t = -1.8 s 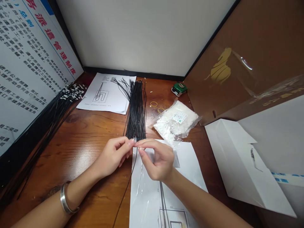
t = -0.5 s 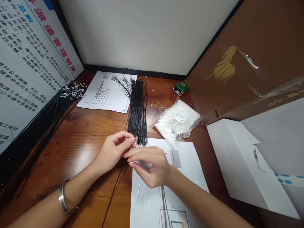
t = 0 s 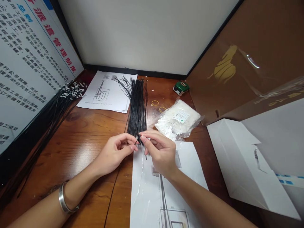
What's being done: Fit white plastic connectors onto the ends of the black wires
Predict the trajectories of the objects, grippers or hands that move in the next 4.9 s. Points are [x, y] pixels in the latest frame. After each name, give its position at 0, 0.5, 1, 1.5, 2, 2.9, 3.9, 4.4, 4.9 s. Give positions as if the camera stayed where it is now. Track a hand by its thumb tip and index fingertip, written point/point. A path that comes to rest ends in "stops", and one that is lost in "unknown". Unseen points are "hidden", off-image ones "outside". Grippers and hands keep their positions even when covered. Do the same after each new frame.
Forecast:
thin black wire: [115, 181] [123, 180] [118, 180] [113, 183] [115, 184] [117, 184] stops
left hand: [137, 145]/[138, 145] [143, 142]/[143, 147] [141, 140]/[136, 152] [141, 141]/[139, 148] [140, 140]/[138, 149] [139, 140]/[141, 144] stops

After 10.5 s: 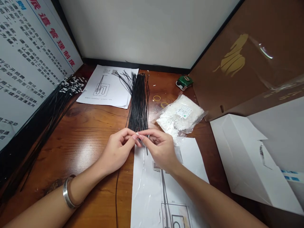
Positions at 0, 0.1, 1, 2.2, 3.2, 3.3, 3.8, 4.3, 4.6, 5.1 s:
thin black wire: [117, 180] [117, 180] [119, 178] [120, 180] [119, 180] [119, 180] [120, 180] [121, 180] [121, 181] [127, 180]

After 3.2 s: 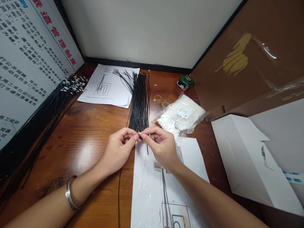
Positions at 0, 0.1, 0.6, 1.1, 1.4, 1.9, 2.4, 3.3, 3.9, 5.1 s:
thin black wire: [119, 179] [119, 179] [120, 179] [122, 179] [122, 180] [127, 179] [125, 180] [128, 177] [127, 178] hidden
left hand: [139, 137]/[139, 139] [139, 136]/[139, 139] [139, 136]/[139, 139] [139, 137]/[139, 139] [139, 136]/[139, 138] [140, 138]/[142, 145] [140, 139]/[142, 144] [141, 136]/[141, 143] [141, 137]/[143, 146] [60, 98]/[53, 90]
right hand: [141, 135]/[142, 137] [142, 135]/[142, 137] [141, 136]/[142, 138] [140, 137]/[142, 139] [140, 136]/[142, 138] [141, 136]/[142, 137] [142, 137]/[144, 139] [141, 136]/[140, 136] [143, 135]/[140, 136] [184, 127]/[179, 121]

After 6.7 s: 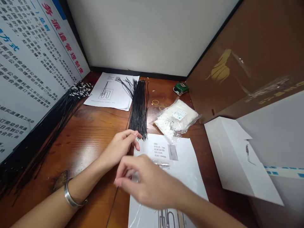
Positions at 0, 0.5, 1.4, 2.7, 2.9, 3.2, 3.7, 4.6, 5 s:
thin black wire: [116, 192] [120, 172] [122, 173] [135, 168] [137, 169] [132, 169] [122, 168] [126, 167] [126, 167]
left hand: [138, 131]/[141, 139] [140, 127]/[143, 125] [141, 129]/[141, 132] [140, 126]/[138, 129] [142, 129]/[141, 133] [142, 128]/[140, 132] [141, 126]/[139, 130] [141, 126]/[141, 130] [145, 129]/[143, 134]

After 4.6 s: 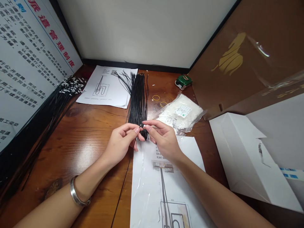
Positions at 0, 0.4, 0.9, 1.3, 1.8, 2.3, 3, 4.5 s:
thin black wire: [125, 176] [125, 176] [117, 176] [122, 178] [117, 177] [115, 176] [113, 176] [112, 178]
small white plastic connector: [143, 125] [143, 128] [150, 123] [144, 133] stops
left hand: [141, 128]/[141, 131] [145, 130]/[143, 135] [144, 134]/[145, 137] [145, 136]/[144, 142] [143, 134]/[141, 138] stops
right hand: [146, 127]/[142, 124] [144, 129]/[141, 126] [152, 123]/[151, 123] [146, 133]/[145, 133] [144, 133]/[141, 133] [144, 130]/[143, 130] [143, 131]/[142, 129] [143, 133]/[145, 134]

